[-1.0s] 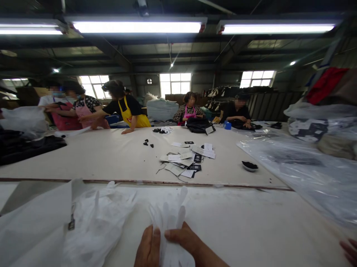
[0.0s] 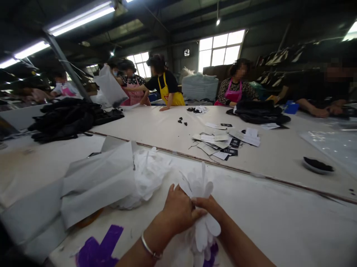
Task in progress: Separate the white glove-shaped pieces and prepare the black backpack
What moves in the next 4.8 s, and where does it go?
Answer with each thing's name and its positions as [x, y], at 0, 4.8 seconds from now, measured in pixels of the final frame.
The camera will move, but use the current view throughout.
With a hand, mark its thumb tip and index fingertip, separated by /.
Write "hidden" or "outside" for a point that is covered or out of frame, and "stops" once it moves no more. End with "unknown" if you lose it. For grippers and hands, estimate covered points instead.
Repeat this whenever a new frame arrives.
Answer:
bunch of white glove-shaped pieces: [201, 208] [202, 196]
left hand: [206, 213]/[200, 195] [154, 233]/[153, 227]
right hand: [195, 200]/[189, 194] [203, 190]/[197, 185]

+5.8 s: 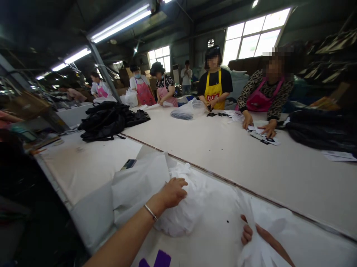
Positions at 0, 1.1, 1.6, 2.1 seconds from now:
bunch of white glove-shaped pieces: [258, 239] [186, 181] hidden hidden
translucent plastic bag of white pieces: [180, 205] [176, 199] [175, 197] [174, 196]
left hand: [185, 197]/[185, 198] [179, 194]/[178, 196] unknown
right hand: [256, 224]/[245, 217] [183, 183]/[182, 182] unknown

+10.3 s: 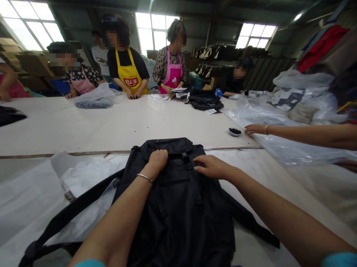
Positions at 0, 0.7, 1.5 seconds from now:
black backpack: [174, 206] [178, 196] [172, 190]
left hand: [164, 155]/[165, 155] [160, 150]/[161, 149] [170, 156]/[174, 156]
right hand: [196, 168]/[193, 162] [185, 153]/[183, 153] [186, 147]/[186, 150]

